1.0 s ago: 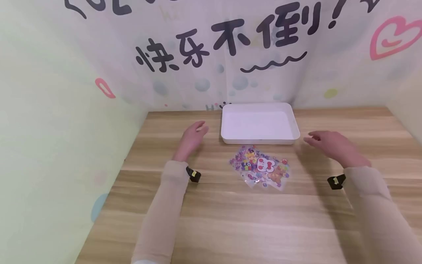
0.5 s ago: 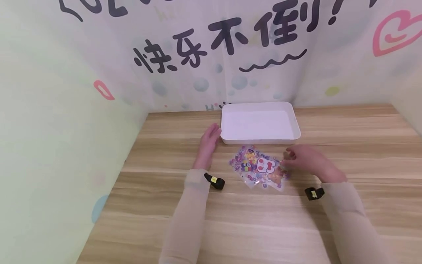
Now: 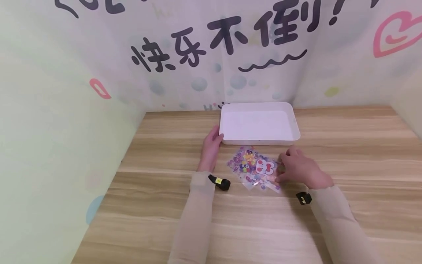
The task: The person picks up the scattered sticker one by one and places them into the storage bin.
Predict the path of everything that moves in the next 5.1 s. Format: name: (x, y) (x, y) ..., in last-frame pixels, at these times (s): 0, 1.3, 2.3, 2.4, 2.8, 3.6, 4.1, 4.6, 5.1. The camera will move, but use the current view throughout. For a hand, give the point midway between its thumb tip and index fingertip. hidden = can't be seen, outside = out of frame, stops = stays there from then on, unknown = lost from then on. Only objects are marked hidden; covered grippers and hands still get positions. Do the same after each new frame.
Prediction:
clear sticker sheet with white bunny: (262, 166) (264, 163) (262, 161) (263, 161) (264, 160) (268, 160) (269, 157) stops
right hand: (277, 173) (276, 160) (281, 159) (281, 161) (280, 160) (285, 154) (289, 151) stops

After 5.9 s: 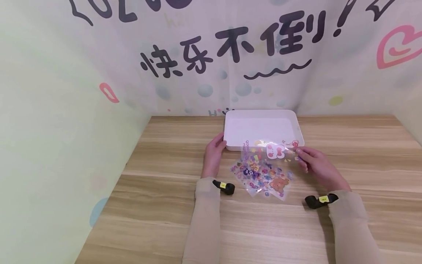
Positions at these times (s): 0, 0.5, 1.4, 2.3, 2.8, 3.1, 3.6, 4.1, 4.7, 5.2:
clear sticker sheet with white bunny: (272, 152) (270, 147) (266, 135) (259, 124) (255, 123) (255, 125) (255, 126) (254, 129) (252, 131) (251, 133)
right hand: (295, 152) (294, 148) (288, 137) (277, 127) (274, 124) (274, 124) (273, 126) (271, 129) (269, 131) (268, 132)

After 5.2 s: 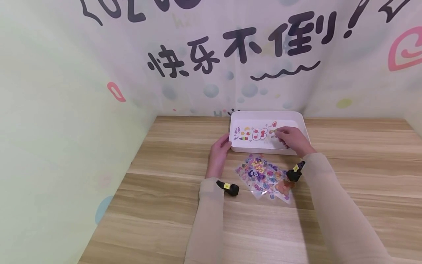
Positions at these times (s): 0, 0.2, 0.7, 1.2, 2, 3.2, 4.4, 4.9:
right hand: (274, 133) (275, 134) (276, 136) (278, 138) (277, 138) (282, 124) (296, 141) (297, 154)

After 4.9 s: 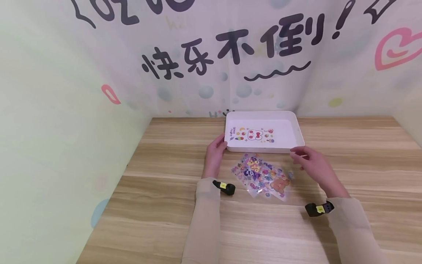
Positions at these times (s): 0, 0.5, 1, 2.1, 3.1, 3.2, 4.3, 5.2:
right hand: (290, 152) (286, 161) (285, 168) (280, 175) (273, 173) (272, 175) (272, 173) (274, 168)

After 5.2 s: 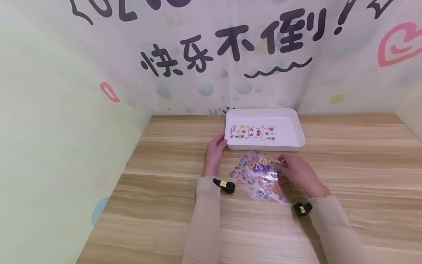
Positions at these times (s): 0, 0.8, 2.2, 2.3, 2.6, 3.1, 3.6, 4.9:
clear sticker sheet with colorful ponies: (260, 169) (258, 172) (259, 172) (259, 172) (260, 170) (258, 165) (256, 160) (255, 138)
right hand: (275, 167) (274, 167) (279, 164) (279, 164) (280, 163) (278, 161) (278, 157) (277, 144)

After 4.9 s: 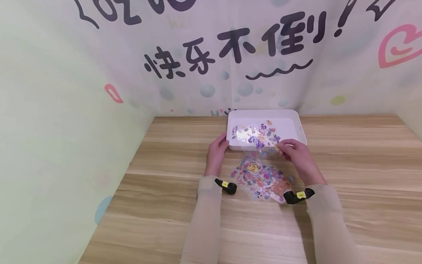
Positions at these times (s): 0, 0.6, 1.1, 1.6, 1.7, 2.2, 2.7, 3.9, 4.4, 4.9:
clear sticker sheet with colorful ponies: (256, 139) (254, 130) (253, 125) (250, 121) (249, 121) (247, 120) (247, 122) (246, 129) stops
right hand: (278, 145) (275, 136) (273, 129) (269, 126) (268, 125) (265, 124) (263, 125) (258, 132) (256, 136) (257, 139)

